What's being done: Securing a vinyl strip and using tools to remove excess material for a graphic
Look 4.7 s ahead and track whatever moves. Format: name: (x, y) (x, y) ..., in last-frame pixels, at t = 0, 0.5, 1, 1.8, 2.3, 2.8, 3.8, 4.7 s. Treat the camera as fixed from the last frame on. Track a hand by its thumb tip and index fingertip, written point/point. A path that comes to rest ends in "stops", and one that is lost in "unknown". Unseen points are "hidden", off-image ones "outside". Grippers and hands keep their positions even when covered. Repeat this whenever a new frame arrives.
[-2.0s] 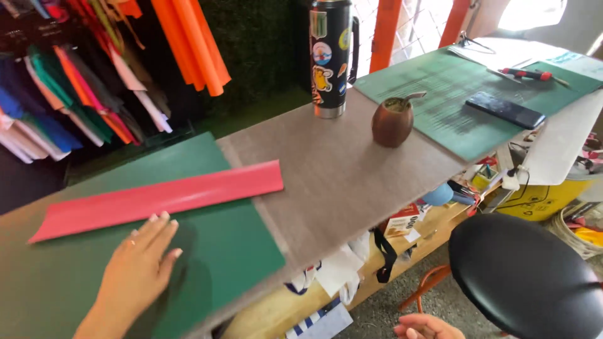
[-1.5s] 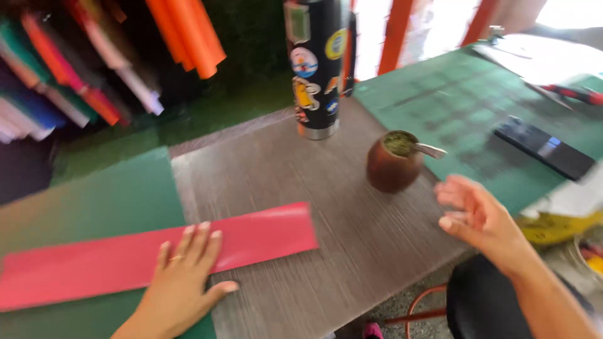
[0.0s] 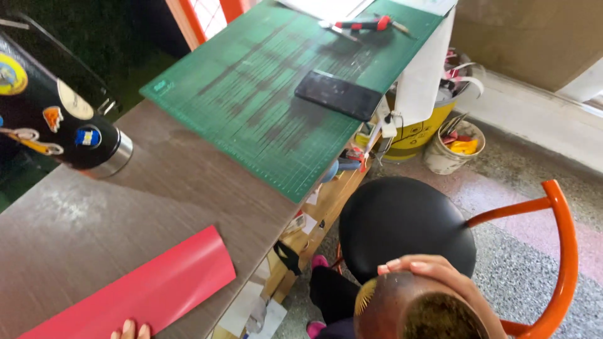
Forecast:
long red vinyl strip: hidden hidden (89, 333) outside hidden hidden (287, 119) (289, 124)
brown mate gourd with metal straw: (415, 311) (435, 327) (371, 305) (76, 242) (31, 215) (64, 213) stops
black smartphone: (338, 95) (338, 95) (338, 95) (338, 95) (338, 95) (329, 95) outside outside
right hand: (451, 312)/(416, 269) (488, 337)/(449, 291) (412, 305)/(388, 275) (76, 300)/(76, 202) (45, 253)/(48, 181) (334, 133)/(324, 72) outside (376, 33)/(366, 15)

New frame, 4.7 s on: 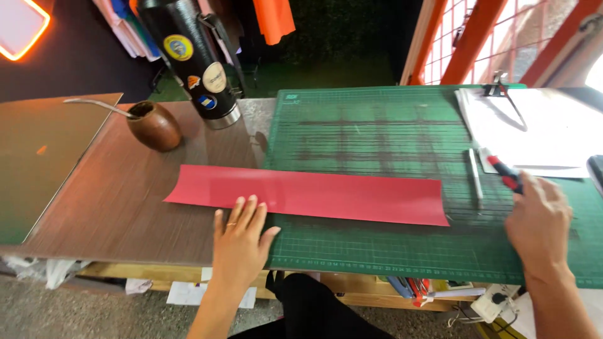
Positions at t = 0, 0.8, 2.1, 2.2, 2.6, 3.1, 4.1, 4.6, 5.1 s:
long red vinyl strip: (306, 194) (354, 207) (351, 228) (349, 227) (350, 223) (353, 222) (354, 222) (321, 245) (319, 246)
red and black utility knife: (507, 176) (528, 169) (464, 217) (440, 214) (414, 208) (403, 208) (429, 233) (457, 257) (468, 176)
left hand: (275, 230)/(264, 209) (366, 243)/(368, 210) (365, 218)/(394, 171) (364, 218)/(394, 170) (366, 211)/(393, 171) stops
right hand: (517, 199)/(520, 173) (536, 196)/(543, 170) (472, 236)/(477, 206) (451, 235)/(446, 196) (429, 232)/(414, 197) (422, 239)/(404, 203) (464, 273)/(434, 231) (491, 287)/(480, 273) (446, 191)/(455, 193)

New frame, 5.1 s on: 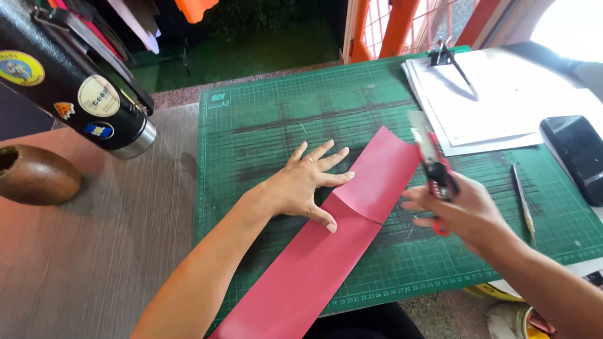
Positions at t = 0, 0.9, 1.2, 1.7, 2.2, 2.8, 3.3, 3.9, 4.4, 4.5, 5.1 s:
red and black utility knife: (435, 174) (458, 93) (515, 72) (533, 194) (438, 248) (382, 219) (391, 225) (410, 240) (428, 262) (431, 264) (477, 290)
small red vinyl piece: (379, 175) (418, 116) (465, 99) (467, 117) stops
left hand: (333, 235)/(354, 178) (333, 238)/(339, 147) (332, 237)/(340, 151) (349, 227)/(361, 163) (334, 247)/(362, 190) stops
right hand: (415, 195)/(424, 193) (439, 131)/(458, 117) (481, 104)/(507, 102) (497, 207)/(506, 202) (450, 273)/(445, 230) (411, 244)/(388, 216) (421, 256)/(397, 219) (447, 277)/(417, 229) (467, 304)/(440, 256) (471, 308)/(443, 262) (493, 313)/(485, 269)

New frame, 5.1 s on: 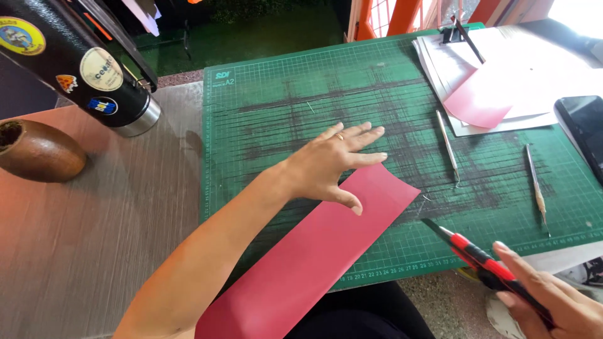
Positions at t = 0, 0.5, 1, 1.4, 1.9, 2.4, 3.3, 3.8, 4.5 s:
long red vinyl strip: (301, 264) (312, 265) (327, 246) (354, 190) (364, 204) (344, 235) (307, 249) (332, 242) (346, 229)
red and black utility knife: (486, 266) (513, 251) (538, 238) (550, 231) (563, 225) (546, 234) (478, 254) (452, 228) (485, 229)
left hand: (355, 217)/(379, 159) (309, 223)/(344, 167) (347, 228)/(362, 173) (318, 206)/(273, 179) (286, 257)/(299, 229) (299, 244)/(322, 231) (320, 233)/(357, 172) (328, 226)/(349, 163) (343, 205)/(342, 159)
right hand: (502, 289)/(496, 246) (525, 277)/(530, 234) (547, 264)/(561, 227) (558, 260)/(568, 228) (569, 255)/(544, 255) (538, 243)/(546, 223) (488, 277)/(493, 238) (460, 254)/(466, 216) (491, 252)/(499, 218)

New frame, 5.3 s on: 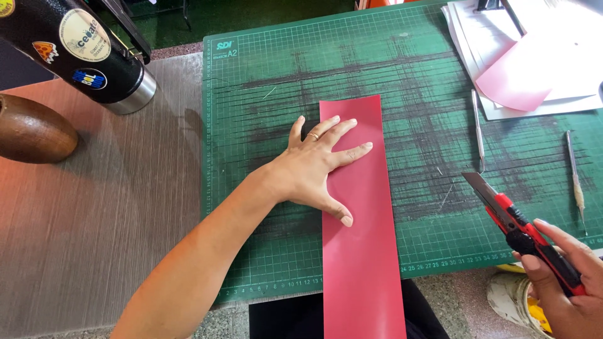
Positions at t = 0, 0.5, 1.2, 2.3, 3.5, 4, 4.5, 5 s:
long red vinyl strip: (359, 226) (358, 228) (327, 182) (269, 230) (280, 224) (285, 211) (291, 206) (290, 206)
red and black utility knife: (521, 232) (524, 234) (545, 234) (545, 184) outside stops
silver weeding hook: (478, 130) (478, 130) (478, 130) (478, 130) (482, 126) (478, 142) (487, 243) (452, 235)
left hand: (349, 228)/(371, 149) (348, 230)/(371, 149) (332, 189)/(272, 175) (321, 238)/(348, 204) (359, 228)/(367, 197) (354, 229)/(382, 209) (362, 234)/(401, 220) (358, 235)/(389, 208)
right hand: (527, 256)/(537, 221) (530, 258)/(539, 223) (553, 262)/(563, 226) (540, 218)/(575, 174) (475, 137)/(505, 157) (482, 170)/(497, 185) (445, 222)/(447, 220) (418, 217)/(426, 231)

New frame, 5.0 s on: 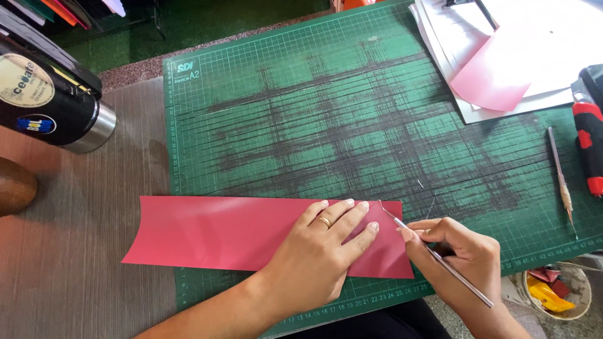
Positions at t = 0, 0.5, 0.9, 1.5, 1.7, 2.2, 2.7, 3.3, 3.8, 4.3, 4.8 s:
long red vinyl strip: (270, 234) (270, 235) (271, 235) (272, 234) (272, 234) (272, 235) (274, 233) (277, 232) (279, 234) (287, 213) (298, 177)
silver weeding hook: (441, 259) (440, 258) (443, 256) (452, 247) (462, 248) (473, 248) (489, 256) (444, 237) (436, 238) (439, 253) (432, 261)
left hand: (345, 258)/(374, 228) (349, 253)/(376, 226) (348, 254)/(376, 227) (349, 255)/(377, 226) (349, 255)/(376, 227) (344, 247)/(370, 219) (353, 254)/(388, 215) (379, 236)/(393, 220) (388, 222)/(390, 219) (389, 233)/(395, 237) (369, 242)/(383, 240)
right hand: (406, 233)/(415, 248) (404, 234)/(413, 253) (405, 233)/(416, 253) (413, 223)/(438, 243) (418, 223)/(441, 243) (429, 226)/(445, 240) (439, 237)/(454, 249) (419, 240)/(416, 216) (405, 250)/(407, 222) (415, 249)/(409, 239) (423, 247)/(407, 246)

